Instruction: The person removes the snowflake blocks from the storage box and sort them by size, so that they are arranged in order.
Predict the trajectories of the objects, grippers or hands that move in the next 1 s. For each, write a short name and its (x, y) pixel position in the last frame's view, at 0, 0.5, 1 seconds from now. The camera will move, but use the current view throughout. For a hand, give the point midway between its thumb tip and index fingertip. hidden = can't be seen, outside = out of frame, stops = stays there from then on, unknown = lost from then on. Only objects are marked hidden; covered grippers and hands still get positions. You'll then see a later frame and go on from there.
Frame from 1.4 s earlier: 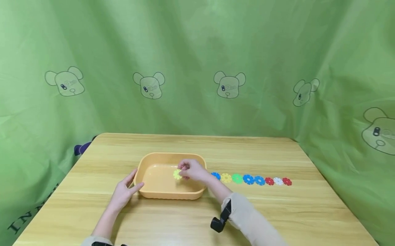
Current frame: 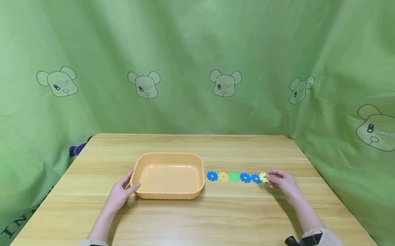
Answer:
light yellow snowflake block: (264, 177) (285, 177) (293, 178)
right hand: (273, 173) (294, 175) (303, 177)

